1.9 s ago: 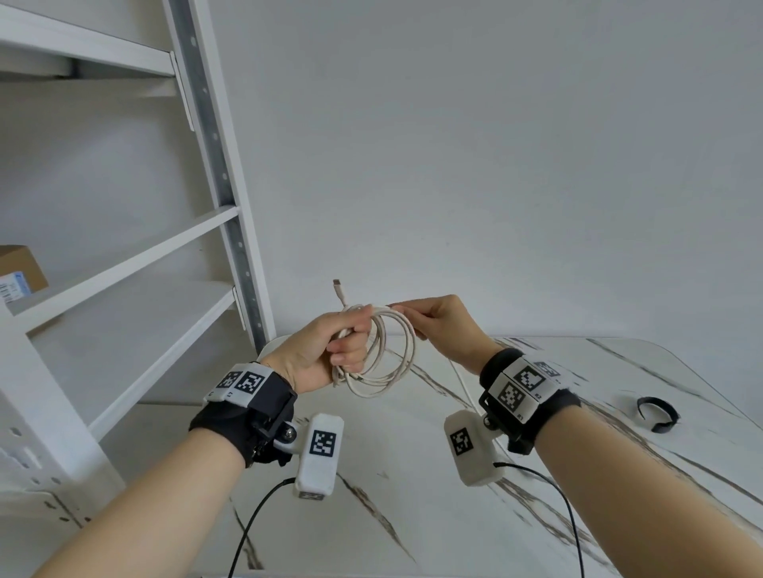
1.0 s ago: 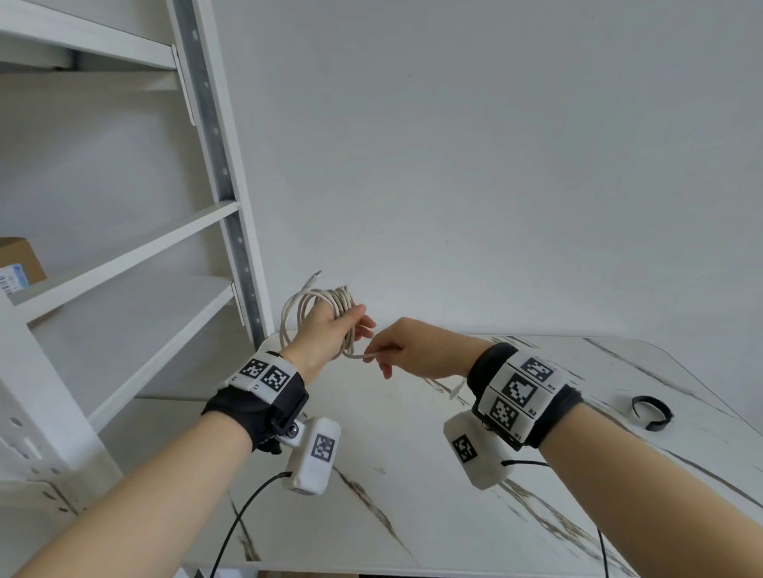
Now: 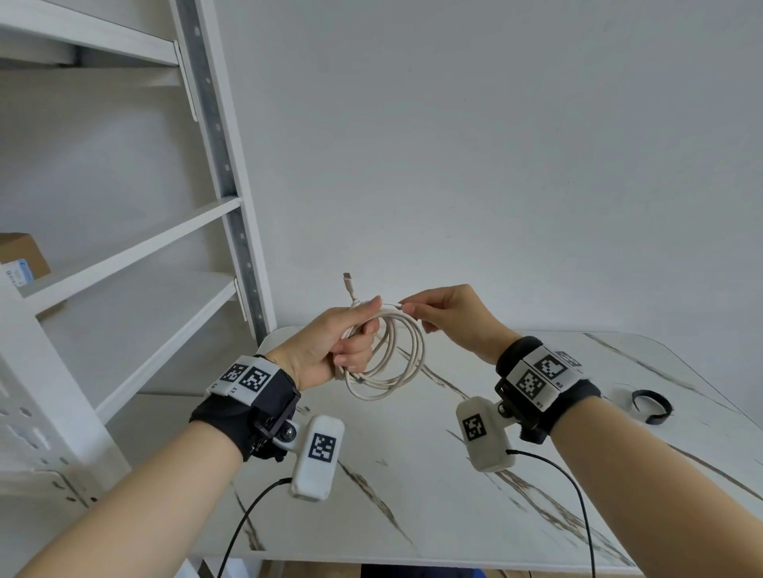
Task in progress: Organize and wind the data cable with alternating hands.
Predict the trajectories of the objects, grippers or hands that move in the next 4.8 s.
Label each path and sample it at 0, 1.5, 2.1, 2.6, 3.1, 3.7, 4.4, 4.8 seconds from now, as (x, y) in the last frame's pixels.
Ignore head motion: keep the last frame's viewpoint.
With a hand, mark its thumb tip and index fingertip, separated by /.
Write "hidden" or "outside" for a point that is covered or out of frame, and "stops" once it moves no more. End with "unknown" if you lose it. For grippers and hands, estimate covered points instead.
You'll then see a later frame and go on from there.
white data cable: (384, 352) (397, 345) (403, 368) (408, 344) (404, 361) (426, 355) (424, 378) (431, 394)
left hand: (381, 298)/(366, 331) (379, 342)/(379, 336) (392, 360)/(404, 356) (397, 336)/(393, 347) (408, 327)/(397, 345) (448, 353)/(432, 358) (433, 356)/(434, 357) (417, 371)/(413, 360)
right hand: (406, 306)/(398, 308) (396, 335)/(393, 335) (400, 366)/(393, 366) (411, 327)/(421, 348) (417, 345)/(430, 345) (442, 334)/(451, 342) (428, 354)/(438, 365) (430, 366)/(438, 368)

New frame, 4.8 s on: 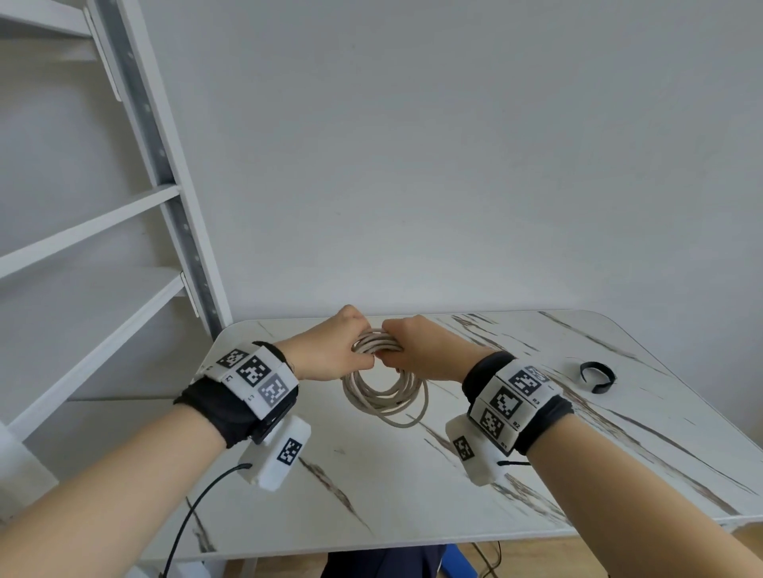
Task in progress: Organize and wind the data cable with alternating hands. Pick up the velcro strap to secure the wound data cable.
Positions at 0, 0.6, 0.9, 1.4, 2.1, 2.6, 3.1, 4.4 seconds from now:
white data cable: (385, 379) (369, 357) (365, 363) (369, 364) (372, 377) (394, 375) (474, 365) (417, 288)
black velcro strap: (597, 377) (597, 377) (597, 377) (597, 377) (597, 377) (597, 377) (597, 377) (470, 261)
left hand: (371, 357)/(367, 347) (373, 328)/(359, 340) (353, 333)/(349, 340) (362, 346)/(355, 351) (373, 352)/(373, 354) (401, 346)/(386, 359) (487, 337)/(467, 350) (413, 268)/(413, 280)
right hand: (384, 352)/(392, 353) (365, 325)/(376, 336) (356, 313)/(359, 294) (379, 297)/(379, 301) (374, 350)/(379, 350) (395, 344)/(401, 340) (558, 356)/(552, 347) (481, 264)/(475, 262)

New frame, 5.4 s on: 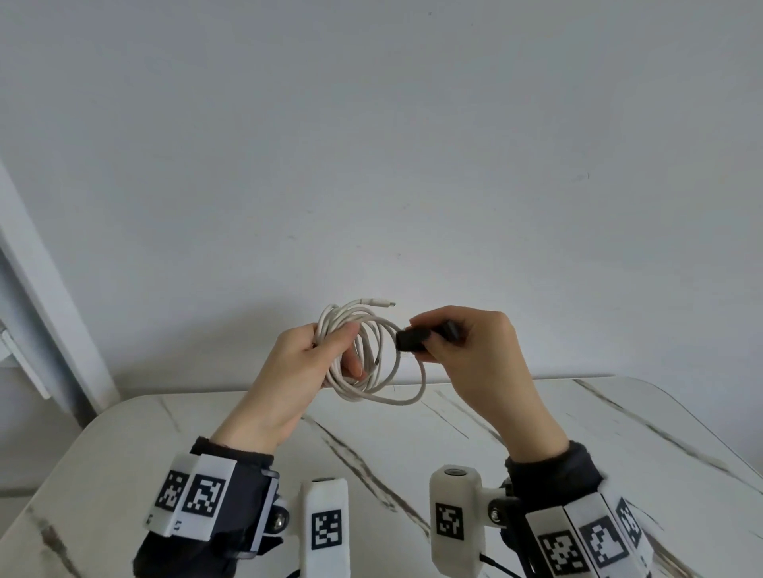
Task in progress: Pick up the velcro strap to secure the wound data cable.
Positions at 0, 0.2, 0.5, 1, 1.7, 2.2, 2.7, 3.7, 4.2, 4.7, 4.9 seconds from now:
white data cable: (367, 354) (364, 354) (364, 352) (366, 356) (372, 360) (357, 369) (355, 371) (373, 401) (376, 410) stops
black velcro strap: (420, 337) (416, 340) (396, 347) (398, 344) (425, 343) (386, 333) (376, 343) (365, 340) (370, 344) (377, 348) (370, 349)
left hand: (353, 323)/(356, 362) (350, 325)/(353, 367) (353, 325)/(362, 356) (362, 328)/(377, 342) (372, 347)/(376, 365) (362, 342)/(367, 360) (364, 344)/(366, 357) (375, 373)/(375, 376) (373, 346)/(383, 366) (373, 343)/(365, 356) (368, 342)/(357, 354)
right hand: (424, 333)/(412, 332) (412, 336)/(417, 324) (415, 341)/(406, 342) (405, 346)/(400, 348) (385, 345)/(391, 336) (367, 360)/(368, 346) (362, 373)/(370, 353) (368, 356)/(378, 324) (365, 360)/(369, 324) (365, 370)/(379, 344) (362, 412)/(365, 337)

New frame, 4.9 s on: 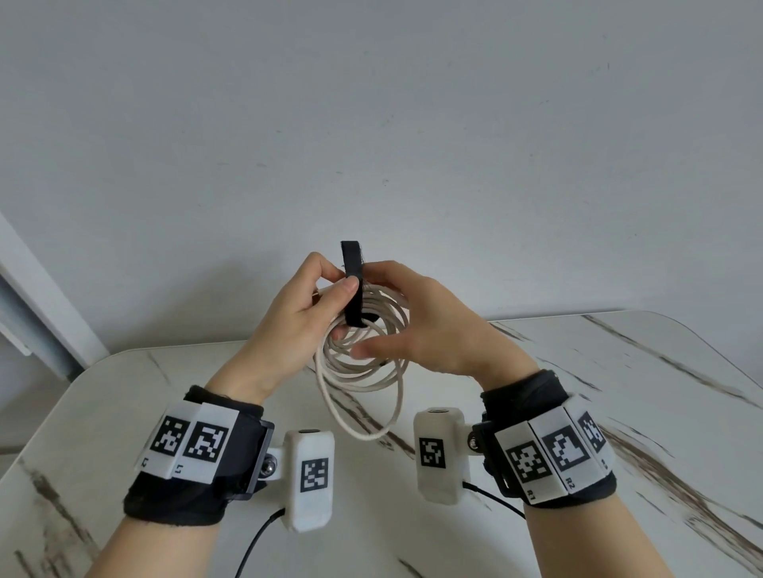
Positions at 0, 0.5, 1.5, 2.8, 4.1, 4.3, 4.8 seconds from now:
white data cable: (362, 349) (369, 363) (361, 349) (372, 338) (357, 335) (363, 330) (365, 331)
black velcro strap: (354, 282) (358, 301) (364, 278) (355, 285) (343, 267) (349, 276) (350, 275)
left hand: (353, 278)/(343, 292) (361, 301)/(347, 316) (368, 319)/(355, 296) (371, 311)/(370, 258) (358, 295)/(362, 249) (358, 295)/(364, 253) (349, 281)/(364, 259)
right hand: (350, 351)/(351, 274) (356, 343)/(364, 321) (366, 314)/(358, 296) (373, 300)/(366, 265) (365, 295)/(378, 258) (371, 312)/(368, 306) (360, 296)/(372, 269)

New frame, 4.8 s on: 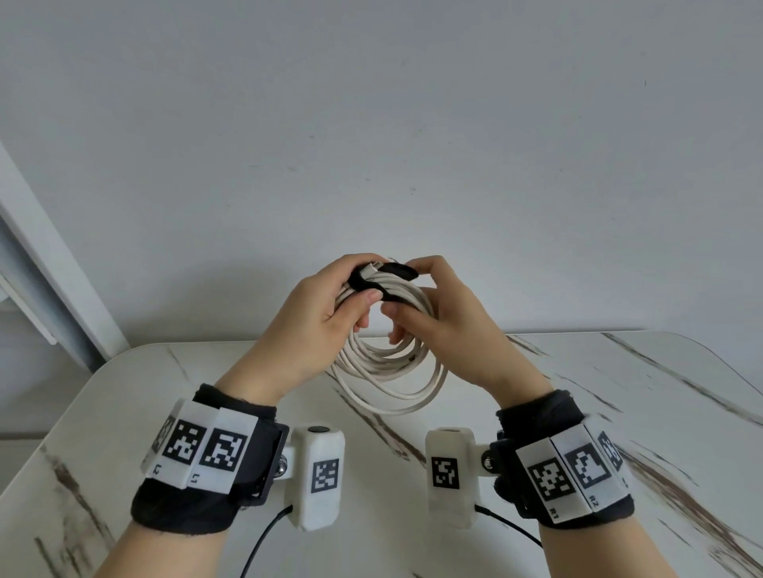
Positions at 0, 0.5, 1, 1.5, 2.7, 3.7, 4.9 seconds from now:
white data cable: (387, 338) (392, 354) (387, 345) (394, 347) (389, 365) (392, 369) (421, 463)
black velcro strap: (376, 281) (378, 297) (386, 294) (390, 295) (388, 304) (401, 307) (460, 364)
left hand: (374, 287)/(390, 266) (390, 301)/(404, 285) (386, 300)/(397, 283) (392, 301)/(407, 272) (396, 317)/(419, 284) (401, 316)/(422, 292) (440, 392)/(481, 376)
right hand: (385, 303)/(397, 277) (392, 292)/(386, 282) (410, 286)/(407, 281) (405, 287)/(408, 283) (426, 276)/(416, 281) (423, 310)/(416, 315) (447, 358)/(442, 348)

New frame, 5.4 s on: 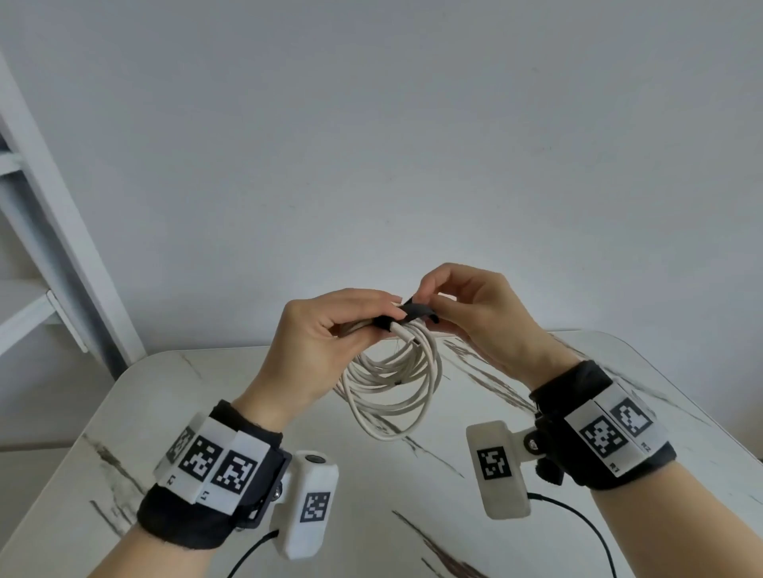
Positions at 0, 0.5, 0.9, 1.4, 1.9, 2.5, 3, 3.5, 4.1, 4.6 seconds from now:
white data cable: (389, 373) (399, 398) (400, 413) (403, 419) (396, 412) (402, 408) (394, 397) (374, 387) (377, 417) (363, 418)
black velcro strap: (404, 313) (406, 331) (417, 358) (418, 362) (410, 361) (409, 351) (409, 348) (385, 330) (395, 373) (388, 382)
left hand: (394, 330)/(404, 311) (409, 362)/(418, 321) (416, 372)/(432, 340) (417, 384)/(431, 341) (409, 378)/(420, 344) (415, 372)/(409, 344) (414, 357)/(398, 345) (393, 340)/(380, 323) (388, 378)/(383, 359) (386, 377)/(377, 356)
right hand: (421, 302)/(420, 305) (427, 322)/(416, 322) (413, 337)/(407, 334) (417, 338)/(411, 328) (412, 328)/(410, 326) (410, 319)/(408, 317) (416, 329)/(404, 330) (402, 340)/(383, 323) (393, 358)/(385, 351) (385, 377)/(371, 366)

